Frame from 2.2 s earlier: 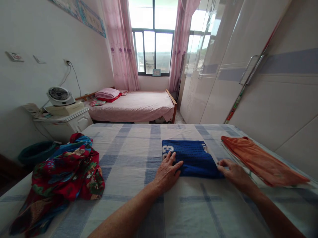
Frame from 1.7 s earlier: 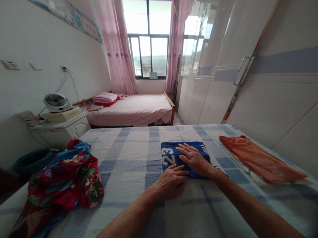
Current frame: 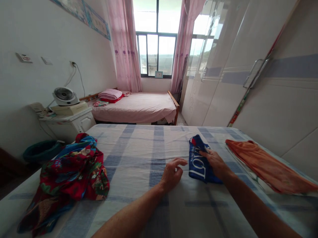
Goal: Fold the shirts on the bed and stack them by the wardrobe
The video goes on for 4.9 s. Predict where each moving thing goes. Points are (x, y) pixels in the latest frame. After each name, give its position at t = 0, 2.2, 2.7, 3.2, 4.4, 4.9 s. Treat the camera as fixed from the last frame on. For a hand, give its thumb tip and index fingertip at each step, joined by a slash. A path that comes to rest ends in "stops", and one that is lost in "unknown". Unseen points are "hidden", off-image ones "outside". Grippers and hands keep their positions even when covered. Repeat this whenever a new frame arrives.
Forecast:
blue sports jersey: (203, 161) (265, 161) (262, 160) stops
red patterned shirt: (73, 175) (73, 175) (73, 175) (73, 175) (188, 176) (176, 170)
left hand: (180, 171)/(190, 166) (176, 169)/(183, 167) (176, 169)/(183, 167) (130, 149)/(133, 145) (153, 165)/(151, 164) (128, 148)/(127, 148)
right hand: (198, 152)/(196, 151) (286, 173)/(298, 174) (290, 178)/(300, 169) (199, 159)/(198, 152) (204, 154)/(199, 156) (210, 158)/(207, 156)

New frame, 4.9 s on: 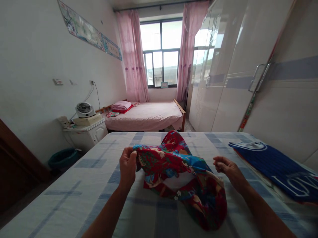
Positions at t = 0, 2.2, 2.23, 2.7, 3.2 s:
red patterned shirt: (181, 173) (165, 162) (166, 160) (169, 166) (170, 160)
right hand: (216, 162)/(213, 160) (206, 179)/(201, 171) (205, 184)/(199, 175) (211, 178)/(202, 166) (200, 158)/(198, 159)

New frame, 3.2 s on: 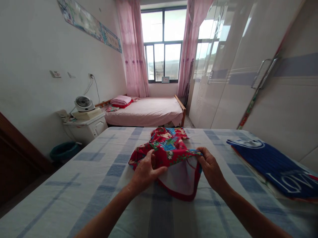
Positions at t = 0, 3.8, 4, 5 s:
red patterned shirt: (168, 155) (169, 172) (169, 171) (172, 175)
left hand: (165, 168)/(155, 149) (139, 139)/(140, 143) (141, 137)/(140, 140) unknown
right hand: (197, 154)/(195, 155) (182, 159)/(180, 152) (184, 160)/(182, 153) (204, 143)/(209, 142)

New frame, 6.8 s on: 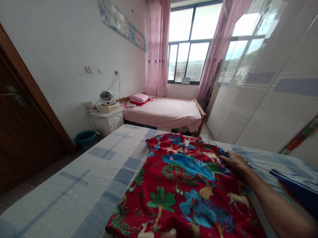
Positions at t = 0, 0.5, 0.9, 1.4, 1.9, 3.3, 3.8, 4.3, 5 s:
red patterned shirt: (184, 184) (202, 166) (188, 200) (182, 197) (193, 200) (202, 113) (185, 166) (190, 169) (186, 173)

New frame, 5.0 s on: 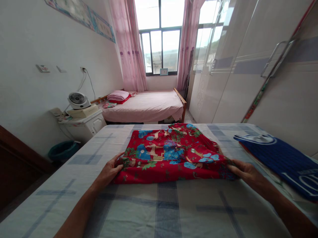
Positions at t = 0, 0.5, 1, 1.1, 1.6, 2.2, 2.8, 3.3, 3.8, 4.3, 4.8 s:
left hand: (126, 164)/(126, 152) (145, 178)/(149, 164) (162, 170)/(163, 158) (155, 166)/(152, 155) (167, 152)/(168, 145) (162, 157)/(167, 154) (181, 156)/(177, 150) (181, 159)/(184, 156) (173, 162)/(181, 163) (182, 173)/(179, 158) (169, 146)/(171, 139)
right hand: (225, 167)/(218, 164) (206, 177)/(201, 162) (187, 160)/(184, 149) (187, 159)/(185, 149) (187, 159)/(188, 150) (199, 152)/(194, 151) (206, 152)/(207, 147) (212, 154)/(208, 152) (221, 162)/(218, 166) (204, 167)/(201, 158) (175, 149)/(170, 141)

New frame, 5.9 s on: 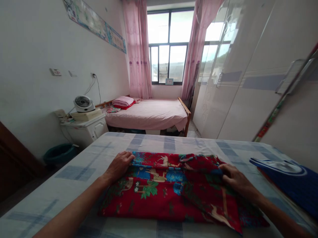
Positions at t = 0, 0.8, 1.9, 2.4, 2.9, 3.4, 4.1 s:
red patterned shirt: (174, 186) (171, 189) (174, 191) (173, 191) (173, 191) (172, 194) (170, 192)
left hand: (128, 162)/(134, 162) (123, 170)/(129, 171) (189, 179)/(191, 171) (188, 171)/(189, 160) (200, 189)/(190, 170) stops
right hand: (224, 175)/(217, 172) (225, 183)/(219, 178) (217, 168)/(215, 169) (212, 172)/(208, 161) (224, 172)/(225, 169) (229, 185)/(234, 194) (234, 183)/(245, 196)

